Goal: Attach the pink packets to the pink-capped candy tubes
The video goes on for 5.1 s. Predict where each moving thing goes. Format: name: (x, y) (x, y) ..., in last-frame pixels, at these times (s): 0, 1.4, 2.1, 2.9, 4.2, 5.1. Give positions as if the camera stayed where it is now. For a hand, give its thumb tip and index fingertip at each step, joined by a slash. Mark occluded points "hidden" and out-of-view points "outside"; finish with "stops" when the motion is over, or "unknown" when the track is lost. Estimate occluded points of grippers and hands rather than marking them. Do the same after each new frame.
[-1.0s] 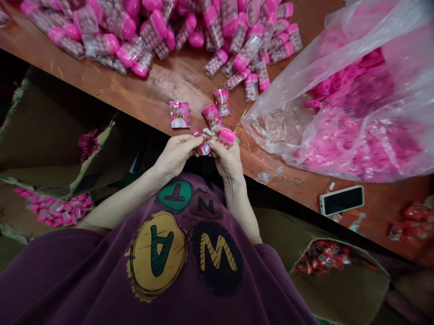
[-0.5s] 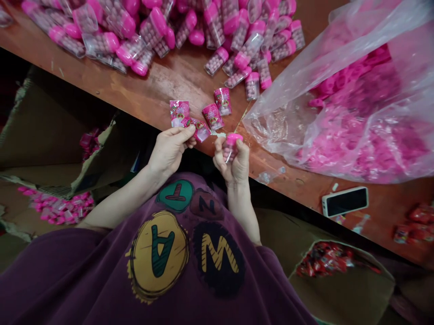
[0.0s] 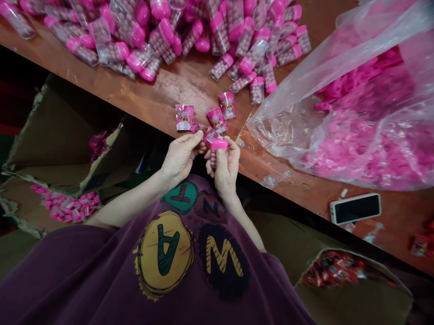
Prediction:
pink-capped candy tube: (218, 153) (213, 155) (212, 158) (209, 150) stops
left hand: (205, 128)/(202, 141) (207, 132)/(203, 144) (219, 147)/(214, 151) (214, 142)/(213, 149) (208, 138)/(206, 152) (212, 141)/(209, 151)
right hand: (221, 146)/(222, 140) (215, 149)/(221, 142) (210, 155)/(216, 141) (211, 153)/(215, 140) (209, 153)/(210, 141) (208, 159)/(212, 140)

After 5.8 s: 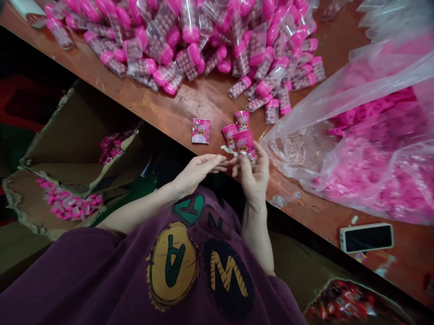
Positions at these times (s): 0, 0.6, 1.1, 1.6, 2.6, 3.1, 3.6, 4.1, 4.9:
pink-capped candy tube: (246, 147) (262, 132) stops
pink printed packet: (245, 144) (262, 132) stops
pink-capped candy tube: hidden hidden hidden hidden (240, 153) (243, 157) (228, 167) (225, 169) (222, 171)
pink printed packet: (201, 131) (200, 127) (196, 131) (205, 131) (218, 153) (215, 150) (216, 149) (216, 150) (216, 155)
left hand: (225, 154)/(228, 163) (190, 135)/(192, 145) (200, 128)/(197, 142) (207, 128)/(203, 139) (228, 149)/(220, 156) (217, 142)/(211, 154) (215, 140)/(212, 155) (216, 142)/(212, 157) (218, 149)/(216, 159)
right hand: (242, 156)/(251, 140) (202, 141)/(199, 132) (225, 138)/(215, 127) unknown

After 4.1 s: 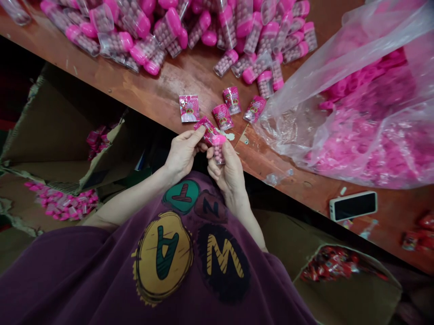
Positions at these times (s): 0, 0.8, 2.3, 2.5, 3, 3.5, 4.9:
pink-capped candy tube: (218, 150) (216, 153) (215, 151) (214, 151) (213, 147) (213, 145) (241, 114)
pink printed packet: (207, 130) (208, 135) (205, 131) (205, 128) (206, 126) (208, 125) (241, 114)
left hand: (207, 122)/(205, 139) (210, 130)/(208, 141) (211, 128)/(208, 140) (219, 137)/(214, 141) (219, 135)/(214, 142) (215, 129)/(214, 141) (198, 126)/(203, 125)
right hand: (223, 140)/(214, 139) (213, 158)/(216, 141) (218, 144)/(219, 138) (215, 146)/(220, 137) (214, 151)/(221, 137) (216, 147)/(222, 137) (256, 70)/(253, 60)

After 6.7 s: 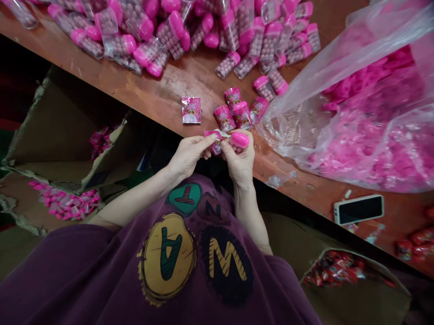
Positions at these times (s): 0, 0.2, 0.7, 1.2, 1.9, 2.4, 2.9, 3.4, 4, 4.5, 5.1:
pink-capped candy tube: (239, 141) (236, 137) (223, 151) (217, 152) (217, 152) (217, 155) (215, 150) (212, 147) (214, 144) (216, 145) (237, 117)
pink printed packet: (216, 141) (213, 139) (206, 136) (206, 133) (208, 132) (213, 134) (214, 137) (206, 129) (212, 137) (216, 142) (237, 117)
left hand: (221, 133)/(214, 146) (214, 130)/(207, 142) (208, 123)/(202, 139) (209, 123)/(204, 139) (219, 135)/(214, 142) (221, 144)/(220, 150) (221, 144)/(219, 147) (219, 140)/(217, 147) (223, 144)/(218, 154) (225, 143)/(221, 154) (233, 133)/(237, 140)
right hand: (220, 139)/(231, 134) (225, 137)/(234, 130) (220, 146)/(224, 143) (220, 143)/(213, 142) (213, 149)/(220, 136) (213, 151)/(218, 134) (209, 156)/(222, 133) (215, 150)/(222, 136) (217, 149)/(223, 136) (213, 153)/(220, 136) (234, 126)/(243, 110)

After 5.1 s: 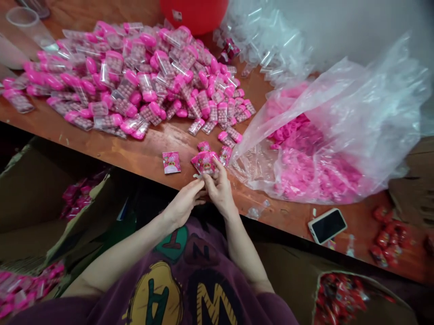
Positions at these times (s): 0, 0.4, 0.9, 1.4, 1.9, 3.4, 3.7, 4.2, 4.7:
pink-capped candy tube: (207, 162) (203, 153) stops
pink printed packet: (207, 162) (203, 153) stops
pink-capped candy tube: (227, 140) (223, 135) (215, 152) (210, 178) (206, 175) (203, 187) (203, 188) (206, 188) (209, 186)
pink printed packet: (172, 162) (172, 162) (170, 159) (188, 184) (186, 179) (188, 184) (185, 190) (185, 188) (183, 186)
left hand: (205, 180)/(210, 183) (193, 180)/(195, 182) (177, 171)/(184, 165) (191, 192)/(187, 181) (189, 181)/(184, 189) (188, 183)/(187, 188) (192, 189)/(190, 190) (193, 183)/(187, 192) (186, 180)/(182, 190)
right hand: (205, 173)/(210, 159) (225, 136)/(224, 135) (206, 150)/(209, 145) (194, 177)/(203, 171) (194, 176)/(198, 169) (191, 189)/(196, 178) (190, 193)/(194, 179) (192, 187)/(197, 181) (202, 183)/(206, 180)

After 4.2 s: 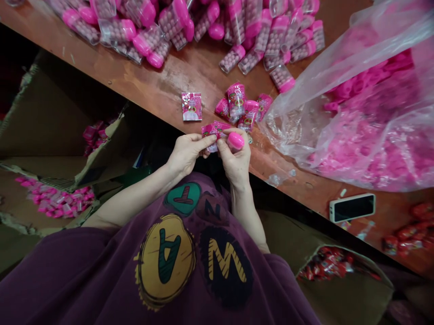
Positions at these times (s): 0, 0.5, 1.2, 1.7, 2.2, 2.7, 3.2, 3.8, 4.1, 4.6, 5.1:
pink-capped candy tube: (235, 142) (239, 141) (219, 152) (217, 152) (217, 154) (216, 151) (215, 148) (212, 149) (210, 151) (212, 151) (217, 149)
pink printed packet: (211, 137) (208, 135) (207, 134) (203, 134) (208, 130) (204, 127) (202, 128) (200, 128) (197, 130) stops
left hand: (220, 133)/(212, 144) (212, 129)/(205, 140) (213, 130)/(208, 144) (221, 141)/(218, 148) (224, 141)/(219, 151) (220, 136)/(218, 142) (218, 136)/(216, 142) (214, 130)/(211, 140) (212, 128)/(207, 138) (205, 128)/(203, 139) (202, 124)/(206, 135)
right hand: (219, 137)/(225, 133) (232, 135)/(236, 134) (220, 144)/(223, 137) (212, 152)/(220, 135) (217, 150)/(216, 133) (216, 154)/(218, 137) (209, 155)/(218, 135) (208, 156)/(216, 137) (206, 160)/(214, 139) (219, 151)/(213, 141) (219, 157)/(218, 142)

